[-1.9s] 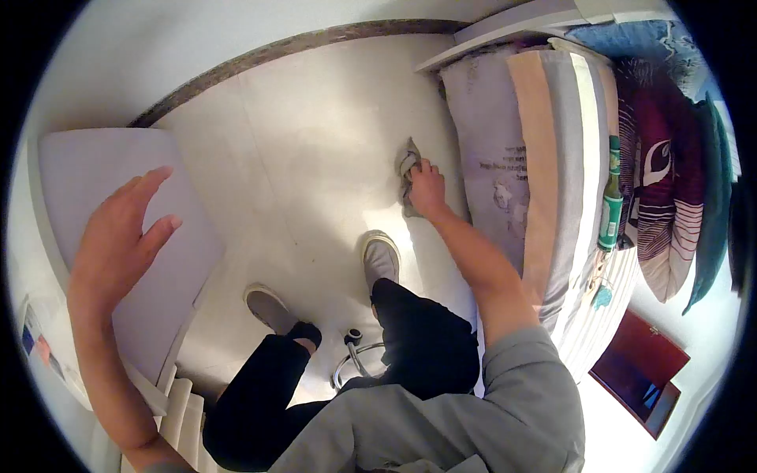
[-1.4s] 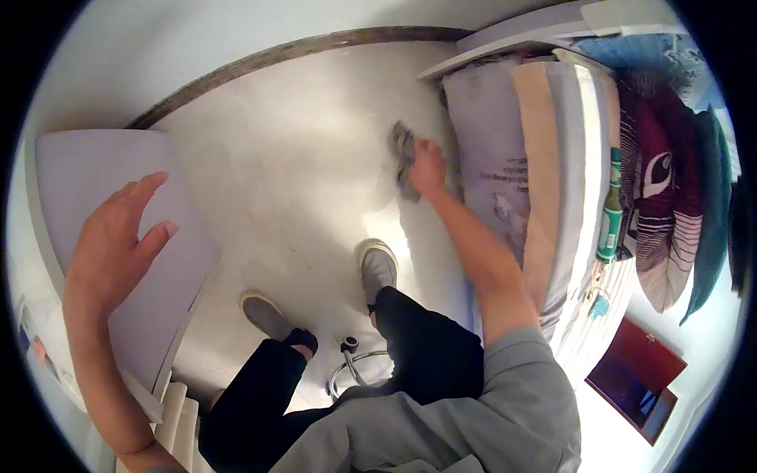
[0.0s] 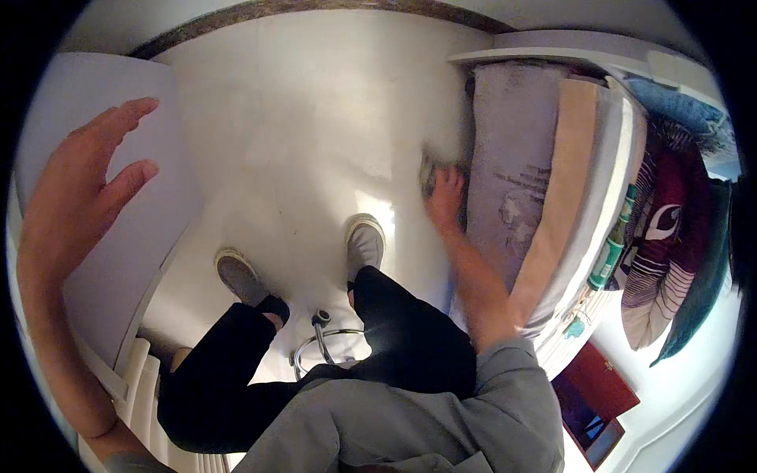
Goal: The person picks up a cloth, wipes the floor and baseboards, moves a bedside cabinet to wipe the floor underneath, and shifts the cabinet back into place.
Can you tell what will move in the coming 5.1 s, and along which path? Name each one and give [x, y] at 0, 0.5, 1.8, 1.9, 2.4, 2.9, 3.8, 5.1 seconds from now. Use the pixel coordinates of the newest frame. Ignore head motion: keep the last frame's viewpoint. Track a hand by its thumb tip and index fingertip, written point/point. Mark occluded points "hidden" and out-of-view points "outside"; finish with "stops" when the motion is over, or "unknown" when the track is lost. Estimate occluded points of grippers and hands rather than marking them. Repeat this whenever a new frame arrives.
grey cleaning cloth: [432, 173] [426, 102] [308, 199] [309, 210] [399, 163] [400, 186] [364, 209] [381, 187]
left hand: [136, 168]/[142, 100] [130, 168]/[136, 106] [135, 157]/[137, 97] [128, 155]/[131, 99] [140, 177]/[116, 128] [143, 156]/[136, 101] [252, 244]/[259, 191] [263, 263]/[275, 210]
right hand: [431, 196]/[439, 169] [440, 115]/[441, 87] [333, 220]/[317, 198] [335, 225]/[321, 198] [404, 156]/[422, 149] [431, 185]/[440, 182] [356, 217]/[379, 203] [366, 202]/[376, 176]

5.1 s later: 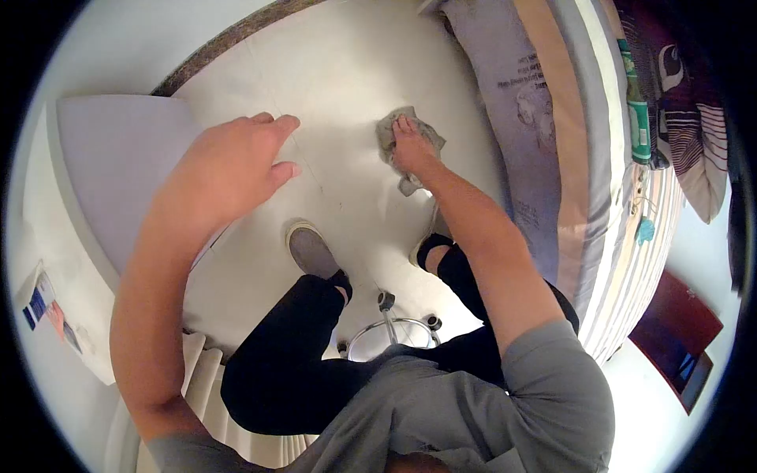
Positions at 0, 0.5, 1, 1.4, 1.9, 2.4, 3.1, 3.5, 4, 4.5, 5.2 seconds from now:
grey cleaning cloth: [405, 137] [408, 151] [409, 158] [409, 154] [420, 167] [419, 147] [416, 162] [404, 175] [422, 177] [425, 179] [430, 179]
right hand: [396, 154]/[397, 129] [403, 162]/[396, 135] [398, 176]/[388, 149] [396, 170]/[387, 147] [403, 183]/[403, 151] [400, 159]/[406, 128] [403, 177]/[407, 145] [394, 191]/[402, 159] [420, 169]/[436, 146] [422, 164]/[439, 152] [432, 168]/[445, 154]

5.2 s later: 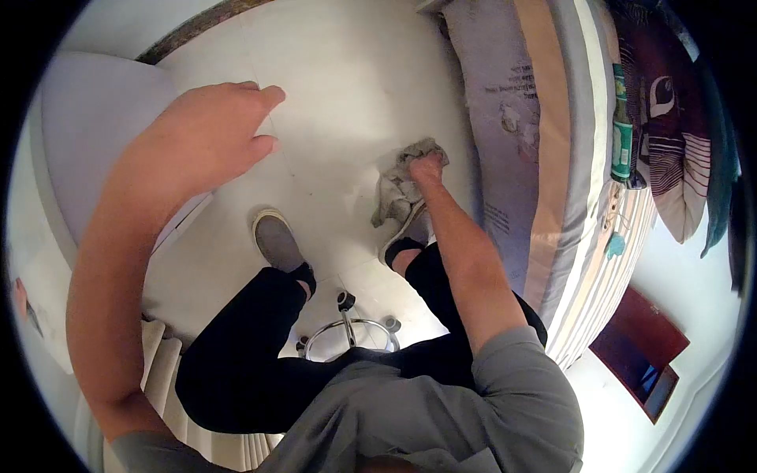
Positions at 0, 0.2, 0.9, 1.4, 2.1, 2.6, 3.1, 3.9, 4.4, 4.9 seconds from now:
grey cleaning cloth: [402, 177] [385, 187] [383, 183] [395, 178] [371, 150] [437, 142] [415, 94] [368, 67] [334, 155] [308, 8]
left hand: [258, 141]/[267, 97] [261, 144]/[268, 101] [268, 142]/[277, 95] [264, 138]/[277, 90] [265, 142]/[278, 94] [261, 143]/[276, 92] [257, 140]/[267, 95] [248, 141]/[231, 126] [247, 129]/[234, 112] [233, 144]/[218, 143]
right hand: [406, 167]/[420, 154] [391, 176]/[406, 159] [390, 175]/[406, 157] [403, 169]/[420, 152] [385, 140]/[387, 118] [440, 174]/[431, 150] [439, 100]/[435, 79] [385, 57]/[378, 42] [340, 181]/[319, 166] [306, 30]/[311, 8]

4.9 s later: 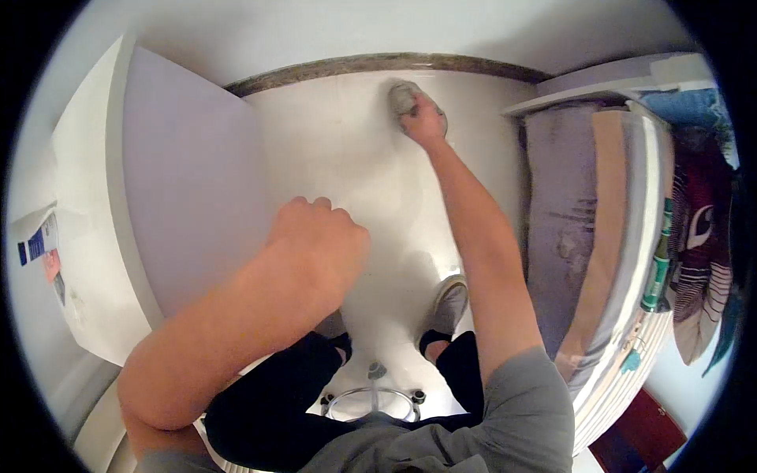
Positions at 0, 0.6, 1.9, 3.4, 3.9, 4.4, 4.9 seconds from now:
grey cleaning cloth: [408, 103] [371, 294] [356, 157] [359, 326] stops
white bedside cabinet: [154, 195] [154, 195] [154, 195] [143, 188] [164, 167] [164, 172] [161, 202]
left hand: [339, 264]/[323, 255] [347, 209]/[326, 204] [273, 447]/[261, 415] [123, 289]/[149, 269] [125, 262]/[158, 238] [130, 268]/[165, 244] [138, 317]/[173, 288]
right hand: [400, 119]/[408, 95] [380, 318]/[373, 304] [340, 139]/[346, 138] [159, 221]/[196, 216] [177, 219]/[218, 193] [185, 226]/[221, 205] [202, 279]/[237, 265]

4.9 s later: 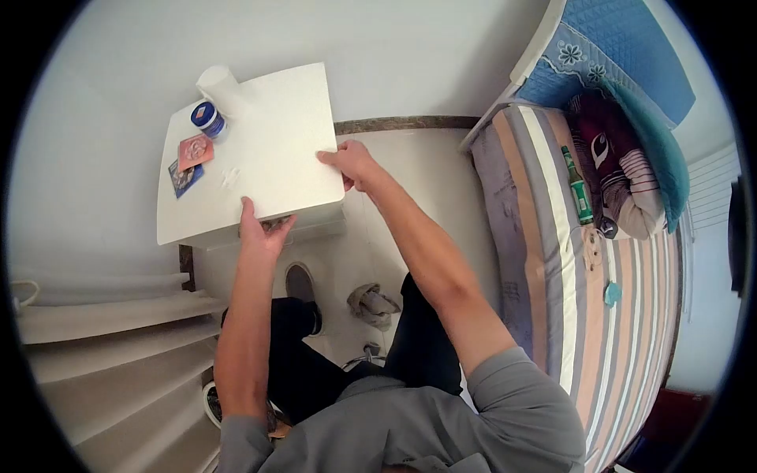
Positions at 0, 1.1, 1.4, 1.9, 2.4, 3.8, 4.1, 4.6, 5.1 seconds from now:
white bedside cabinet: [260, 160] [303, 166] [302, 167] [308, 168] [354, 154] [400, 149] stops
green glass bottle: [578, 189] [578, 189] [578, 189] [578, 189] [578, 189] [578, 189] [576, 188] [580, 113] [491, 55]
left hand: [243, 196]/[262, 201] [359, 285]/[346, 267] [188, 312]/[200, 303] [186, 287]/[200, 267] [257, 287]/[263, 259] [327, 255]/[329, 236] [295, 283]/[305, 262] [313, 281]/[318, 258] [295, 308]/[304, 279]
right hand: [318, 155]/[328, 162] [452, 173]/[447, 171] [454, 171]/[450, 179] [460, 175]/[452, 194] [513, 167]/[502, 171] [560, 202]/[557, 195] [598, 220]/[608, 213] [583, 145]/[586, 127] [471, 78]/[492, 63]

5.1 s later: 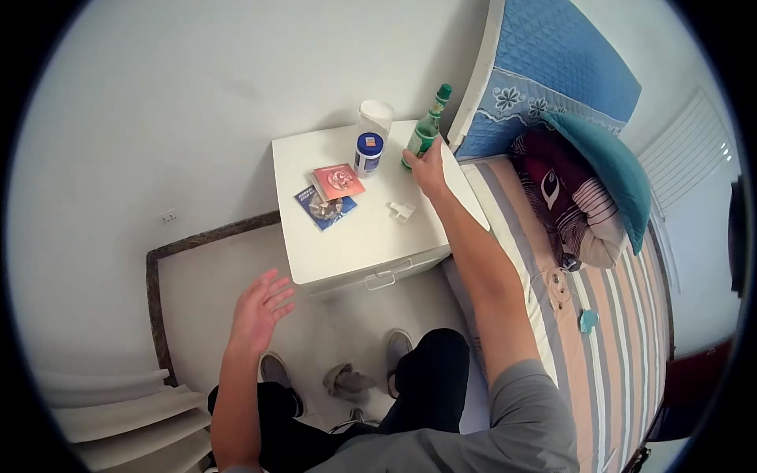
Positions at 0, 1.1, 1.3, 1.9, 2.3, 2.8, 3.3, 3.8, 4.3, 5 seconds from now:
grey cleaning cloth: [349, 383] [349, 383] [349, 383] [349, 383] [349, 383] [349, 383] [349, 383] [349, 383] [336, 373] [295, 249]
left hand: [264, 280]/[276, 273] [284, 408]/[292, 429] [315, 442]/[324, 458] unknown
right hand: [403, 150]/[421, 136] [375, 342]/[369, 345] [387, 446]/[374, 445] [377, 438]/[369, 428] [380, 448]/[373, 437] [376, 459]/[372, 454] [413, 451]/[401, 435] [392, 414]/[391, 396] [345, 382]/[341, 365] [298, 257]/[297, 250]

